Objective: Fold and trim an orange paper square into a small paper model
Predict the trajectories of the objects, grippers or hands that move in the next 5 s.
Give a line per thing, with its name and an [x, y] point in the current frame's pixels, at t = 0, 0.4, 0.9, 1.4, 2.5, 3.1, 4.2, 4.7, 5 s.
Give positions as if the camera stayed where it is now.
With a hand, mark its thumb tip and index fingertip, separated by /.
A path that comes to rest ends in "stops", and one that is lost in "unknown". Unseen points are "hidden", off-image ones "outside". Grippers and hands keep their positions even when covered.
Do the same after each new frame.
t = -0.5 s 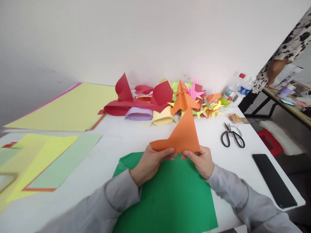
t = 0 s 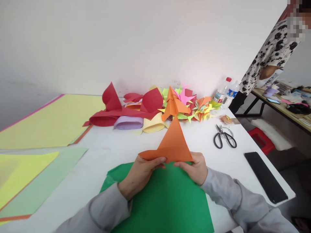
folded orange paper: [173, 146] [170, 152] [169, 159] [171, 158] [174, 146] [177, 146] [180, 140] [172, 147] [171, 149]
left hand: [167, 158]/[164, 154] [166, 162]/[164, 162] [165, 164]/[165, 162] [166, 163]/[167, 162] [167, 157]/[164, 158] [169, 159]/[167, 157] [165, 151]/[165, 159] [176, 161]/[172, 167] [172, 157]/[169, 169]
right hand: [174, 164]/[171, 162] [175, 170]/[172, 167] [175, 172]/[172, 167] [177, 168]/[172, 167] [193, 154]/[174, 167] [176, 156]/[178, 163] [183, 148]/[182, 155] [177, 154]/[177, 163] [174, 157]/[175, 166]

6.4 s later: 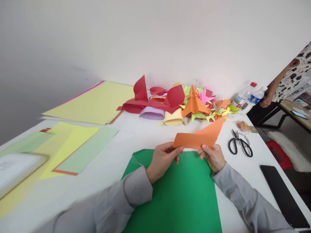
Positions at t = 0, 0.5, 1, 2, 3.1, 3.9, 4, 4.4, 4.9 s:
folded orange paper: [201, 138] [205, 157] [203, 138] [191, 146] [196, 140] [187, 143] [186, 143] [181, 140] [187, 147]
left hand: [185, 148]/[182, 152] [182, 151]/[184, 148] [184, 148]/[183, 154] [191, 154]/[184, 165] [181, 143]/[179, 154] [188, 151]/[184, 160] [187, 150]/[184, 160] [185, 147]/[183, 158] [193, 158]/[188, 166]
right hand: [202, 145]/[201, 150] [213, 163]/[204, 147] [203, 146]/[204, 150] [191, 159]/[193, 162] [196, 152]/[201, 158] [194, 153]/[194, 157] [194, 153]/[195, 156] [200, 145]/[195, 141] [192, 157]/[192, 163]

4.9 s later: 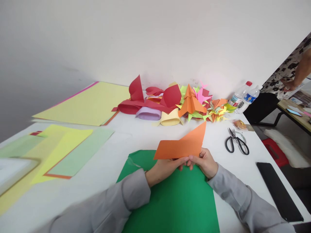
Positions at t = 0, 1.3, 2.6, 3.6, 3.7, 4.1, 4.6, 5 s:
folded orange paper: [184, 147] [192, 139] [193, 138] [189, 153] [191, 155] [188, 161] [188, 169] [186, 174]
left hand: [189, 157]/[185, 166] [171, 138]/[174, 150] [171, 138]/[173, 151] [183, 154]/[186, 152] [185, 157]/[188, 156] [183, 155]/[185, 160] [186, 161]/[173, 165] [187, 161]/[175, 166]
right hand: [189, 157]/[189, 163] [194, 150]/[196, 156] [196, 148]/[197, 155] [196, 151]/[193, 151] [196, 151]/[193, 149] [194, 154]/[190, 152] [191, 155]/[193, 153] [190, 152]/[192, 154]

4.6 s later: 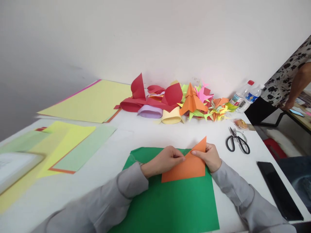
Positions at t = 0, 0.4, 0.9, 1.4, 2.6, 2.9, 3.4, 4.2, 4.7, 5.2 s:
folded orange paper: [189, 166] [187, 172] [186, 174] [187, 175] [186, 167] [187, 167] [190, 162] [185, 144] [177, 126] [180, 130]
left hand: [187, 159]/[173, 163] [188, 159]/[176, 163] [187, 161]/[178, 168] [189, 159]/[179, 166] [189, 157]/[181, 164] [190, 160]/[176, 165] [189, 162]/[177, 166] [187, 152]/[184, 155] [187, 140]/[180, 145] [166, 121]/[165, 129]
right hand: [192, 153]/[193, 151] [191, 150]/[193, 152] [200, 140]/[198, 146] [191, 154]/[194, 152] [190, 158]/[192, 147] [191, 156]/[193, 147] [195, 150]/[197, 143] [197, 144]/[195, 144] [187, 140]/[186, 148] [190, 141]/[189, 150]

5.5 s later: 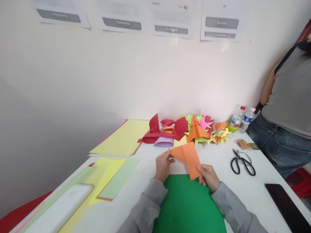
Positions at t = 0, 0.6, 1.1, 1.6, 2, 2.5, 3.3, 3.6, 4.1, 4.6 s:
folded orange paper: [188, 157] [191, 156] [189, 154] [192, 157] [196, 166] [196, 168] [191, 158] [191, 155] [189, 154] [191, 157]
left hand: [171, 149]/[173, 153] [172, 150]/[174, 154] [195, 161]/[194, 164] [199, 166]/[198, 166] [201, 176]/[202, 176] [200, 181]/[201, 179] [196, 166]/[197, 167] [197, 167]/[198, 169] [196, 164]/[195, 166] [191, 159]/[193, 163]
right hand: [197, 166]/[198, 175] [199, 164]/[200, 171] [197, 165]/[197, 174] [198, 166]/[202, 174] [206, 159]/[208, 168] [209, 159]/[209, 166] [195, 172]/[198, 176] [197, 168]/[200, 172] stops

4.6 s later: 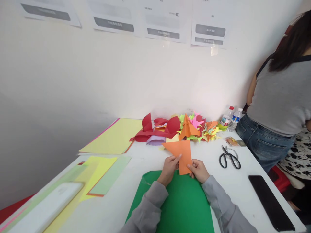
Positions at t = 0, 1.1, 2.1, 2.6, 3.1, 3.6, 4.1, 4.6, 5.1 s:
folded orange paper: [182, 153] [183, 154] [181, 157] [185, 153] [180, 155] [185, 160] [186, 162] [173, 151] [170, 148]
left hand: [182, 155]/[184, 159] [183, 157]/[184, 161] [163, 148]/[163, 150] [170, 148]/[173, 150] [188, 160]/[186, 160] [192, 168]/[192, 165] [191, 170]/[191, 166] [181, 155]/[181, 153] [177, 151]/[177, 149]
right hand: [187, 164]/[189, 168] [187, 163]/[189, 168] [186, 167]/[187, 171] [188, 163]/[189, 167] [185, 168]/[187, 171] [193, 158]/[194, 161] [201, 152]/[201, 159] [224, 160]/[230, 156] [224, 158]/[230, 154]

